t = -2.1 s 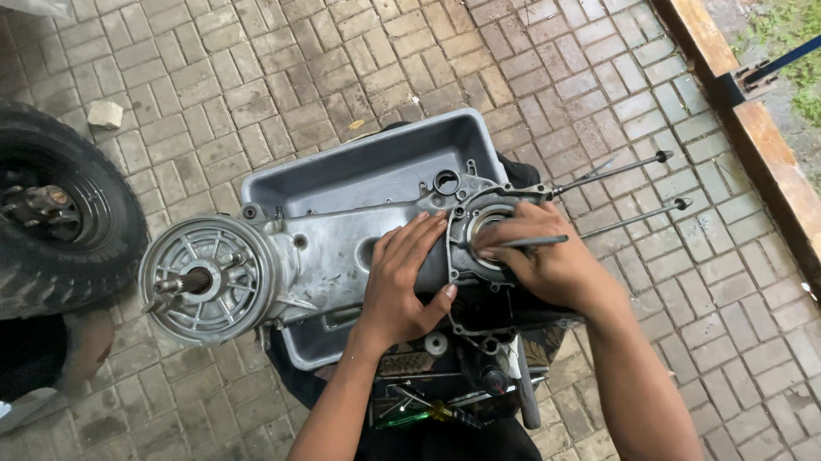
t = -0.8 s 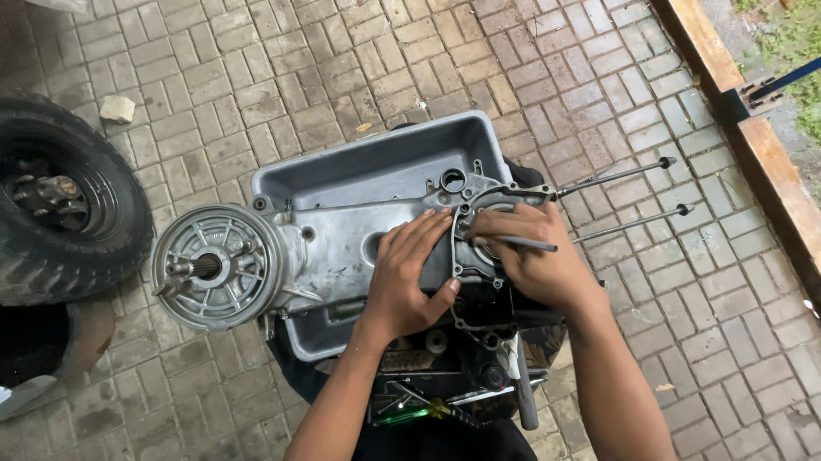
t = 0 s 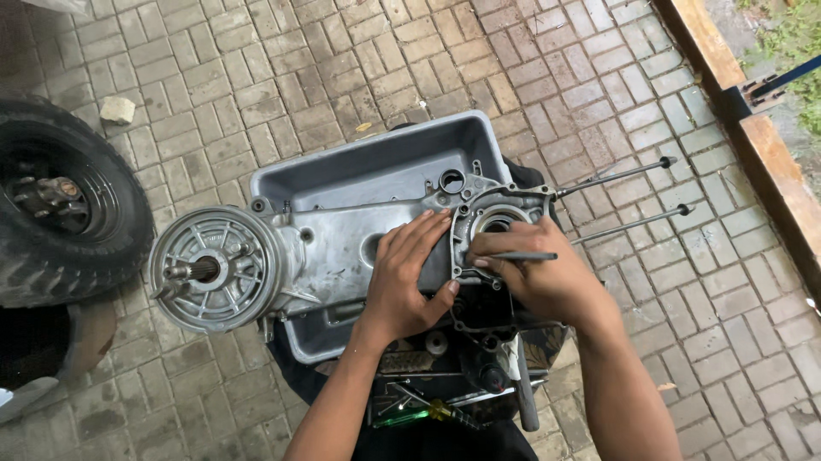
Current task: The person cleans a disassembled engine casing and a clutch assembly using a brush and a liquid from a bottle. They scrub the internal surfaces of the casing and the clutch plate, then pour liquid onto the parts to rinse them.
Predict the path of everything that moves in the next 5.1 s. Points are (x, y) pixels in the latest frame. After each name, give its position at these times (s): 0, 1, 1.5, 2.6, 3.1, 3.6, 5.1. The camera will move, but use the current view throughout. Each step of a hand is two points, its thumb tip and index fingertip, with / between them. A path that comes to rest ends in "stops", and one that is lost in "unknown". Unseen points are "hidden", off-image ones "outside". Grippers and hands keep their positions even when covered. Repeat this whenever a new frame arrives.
thin gray-handled brush: (513, 256) (498, 250) (511, 257) (501, 253) (503, 262) (603, 257) (541, 256)
right hand: (478, 260)/(473, 263) (471, 263)/(468, 265) (478, 269)/(463, 268) (471, 261)/(473, 268) (489, 256)/(485, 264) (556, 260)/(547, 256) (513, 261)/(505, 255)

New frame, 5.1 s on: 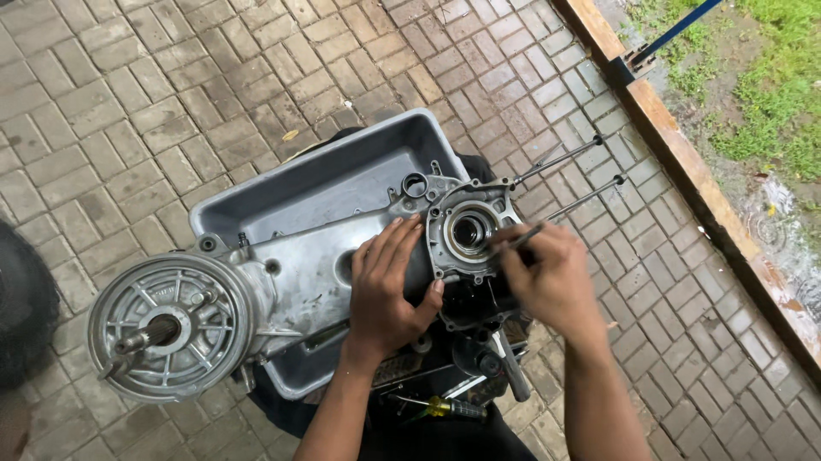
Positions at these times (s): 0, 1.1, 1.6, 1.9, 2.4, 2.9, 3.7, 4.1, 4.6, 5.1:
thin gray-handled brush: (516, 242) (503, 237) (518, 238) (494, 247) (536, 232) (502, 262) (524, 227) (511, 234) (515, 229) (518, 219)
right hand: (490, 252)/(483, 248) (477, 261)/(471, 253) (487, 253)/(485, 245) (464, 254)/(461, 247) (508, 242)/(500, 234) (479, 270)/(472, 268) (502, 243)/(493, 244) (485, 265)/(485, 259) (482, 252)/(480, 261) (491, 235)/(488, 238)

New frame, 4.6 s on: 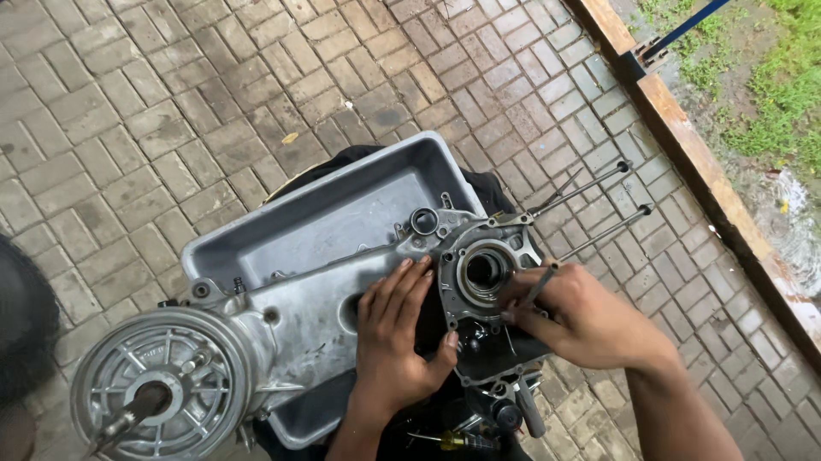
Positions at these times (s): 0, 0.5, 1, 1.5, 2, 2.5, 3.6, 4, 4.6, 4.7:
thin gray-handled brush: (536, 288) (539, 275) (511, 295) (557, 289) (538, 316) (547, 317) (493, 297) (487, 278) (491, 269) (488, 265)
right hand: (500, 315)/(497, 321) (509, 291)/(505, 294) (480, 309)/(474, 313) (520, 303)/(515, 308) (520, 327)/(511, 332) (522, 326)/(517, 330) (458, 315)/(451, 314) (458, 296)/(455, 299) (461, 289)/(453, 286) (464, 285)/(455, 281)

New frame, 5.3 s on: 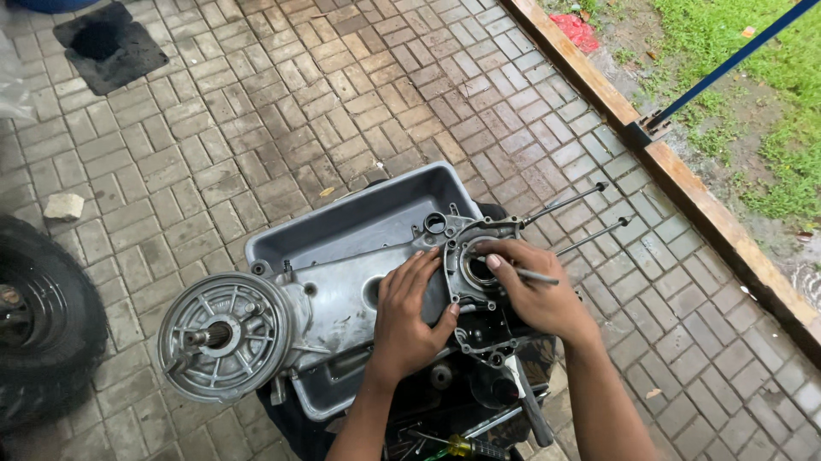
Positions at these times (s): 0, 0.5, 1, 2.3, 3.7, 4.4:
thin gray-handled brush: (523, 273) (505, 281) (502, 284) (515, 268) (507, 278) (504, 276)
right hand: (487, 255)/(470, 247) (476, 270)/(472, 266) (477, 271)/(475, 264) (489, 252)/(488, 253) (475, 269)/(473, 271) (473, 265)/(476, 267)

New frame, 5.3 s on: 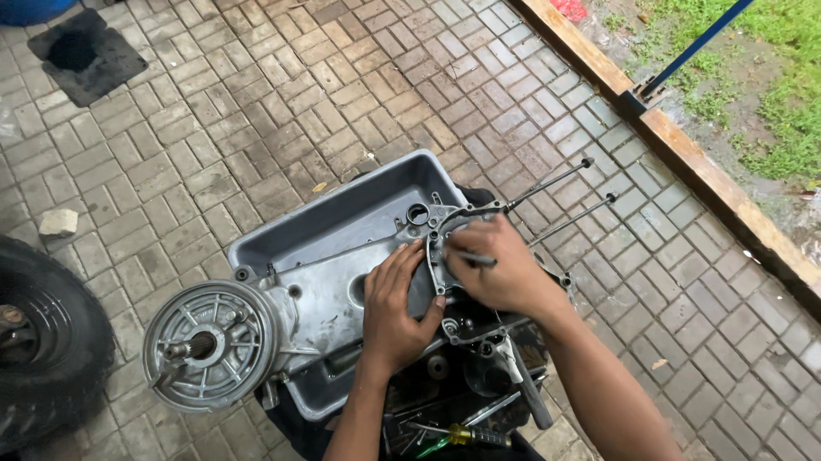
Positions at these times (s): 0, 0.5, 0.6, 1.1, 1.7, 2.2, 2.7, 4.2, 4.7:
thin gray-handled brush: (473, 257) (485, 249) (489, 251) (487, 267) (482, 268) (497, 256) (506, 228) (497, 255) (497, 252)
right hand: (444, 258)/(455, 266) (447, 245)/(452, 263) (451, 244)/(453, 261) (454, 248)/(461, 274) (452, 244)/(464, 273) (464, 244)/(468, 267) (467, 226)/(470, 243) (463, 256)/(476, 273) (462, 252)/(474, 273)

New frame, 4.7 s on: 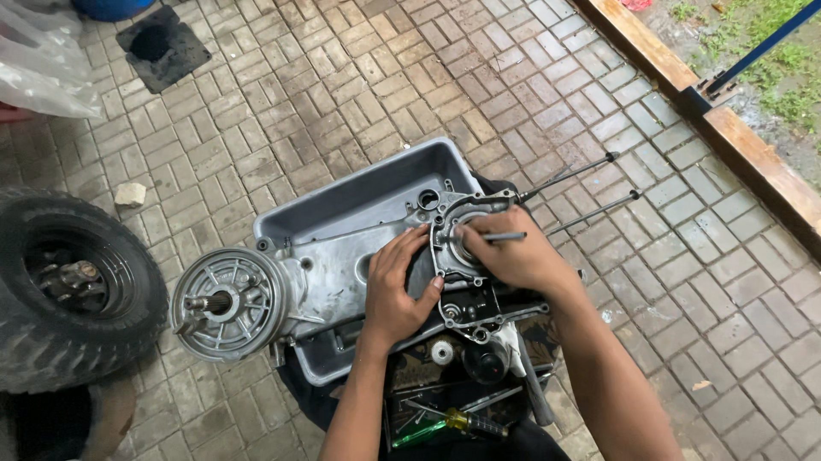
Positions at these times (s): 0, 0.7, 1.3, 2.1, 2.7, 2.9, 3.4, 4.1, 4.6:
thin gray-handled brush: (496, 237) (498, 221) (518, 217) (510, 207) (499, 200) (513, 191) (488, 205) (500, 202) (478, 197)
right hand: (461, 235)/(473, 257) (465, 217)/(468, 234) (485, 211)/(486, 219) (471, 208)/(484, 221) (466, 202)/(480, 222) (485, 192)/(499, 210) (449, 209)/(458, 224) (462, 205)/(472, 221) (452, 205)/(465, 219)

